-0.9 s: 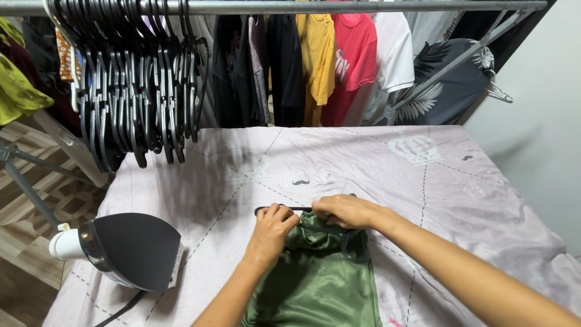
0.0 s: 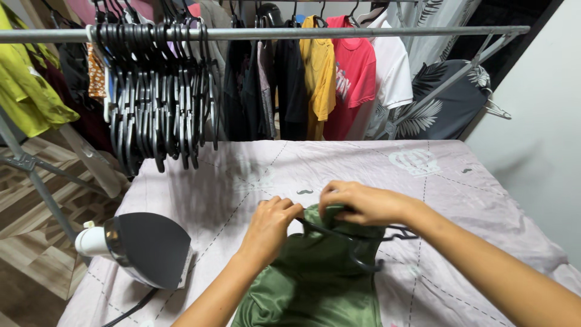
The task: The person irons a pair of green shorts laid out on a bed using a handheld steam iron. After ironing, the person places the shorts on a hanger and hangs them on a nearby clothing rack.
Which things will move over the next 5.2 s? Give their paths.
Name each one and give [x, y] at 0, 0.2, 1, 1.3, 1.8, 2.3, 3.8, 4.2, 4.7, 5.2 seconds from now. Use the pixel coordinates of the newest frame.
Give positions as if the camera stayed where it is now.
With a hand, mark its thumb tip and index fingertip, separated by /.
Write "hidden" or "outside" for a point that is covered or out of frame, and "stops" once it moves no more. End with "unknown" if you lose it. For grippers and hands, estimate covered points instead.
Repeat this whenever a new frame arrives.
green satin shorts: [313, 272] [314, 276] [339, 231] [335, 240] [338, 234] [349, 215] [320, 229] [334, 247] [311, 245] [335, 242]
black plastic hanger: [345, 237] [332, 238] [311, 277] [308, 284] [313, 282] [325, 243] [312, 206] [327, 204] [313, 197] [308, 210]
left hand: [286, 221]/[299, 217] [277, 224]/[289, 220] [275, 235]/[286, 225] [293, 279]/[271, 272] [296, 294]/[280, 285] [290, 220]/[290, 238] [311, 174]/[299, 190] [330, 173]/[318, 182] [319, 165]/[304, 175] [315, 174]/[302, 184]
right hand: [341, 221]/[322, 213] [362, 225]/[330, 211] [374, 191]/[340, 152] [380, 198]/[349, 166] [378, 200]/[356, 155] [387, 188]/[355, 125] [383, 243]/[380, 219] [382, 205]/[384, 177] [342, 218]/[341, 216] [372, 187]/[374, 192]

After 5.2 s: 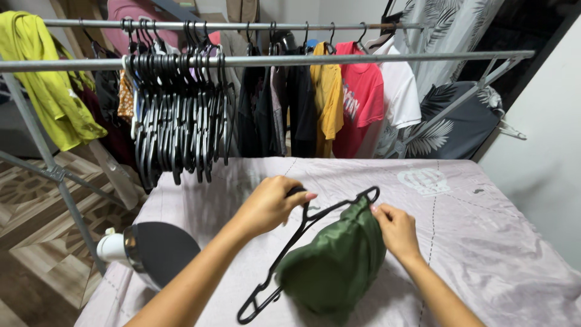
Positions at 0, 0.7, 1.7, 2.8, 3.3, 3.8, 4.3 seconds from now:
green satin shorts: [334, 262] [332, 256] [360, 265] [327, 243] [358, 252] [376, 218] [371, 177]
black plastic hanger: [307, 229] [339, 236] [395, 222] [349, 204] [384, 200] [401, 169] [377, 132]
left hand: [314, 194]/[302, 203] [318, 234]/[327, 215] [326, 223]/[315, 208] [383, 246]/[370, 248] [352, 205]/[337, 210] [353, 171]/[353, 170] [387, 144]/[384, 132]
right hand: [373, 208]/[375, 213] [356, 221]/[357, 187] [380, 200]/[368, 194] [341, 199]/[330, 189] [377, 195]/[368, 188] [394, 159]/[389, 156] [373, 126]/[376, 115]

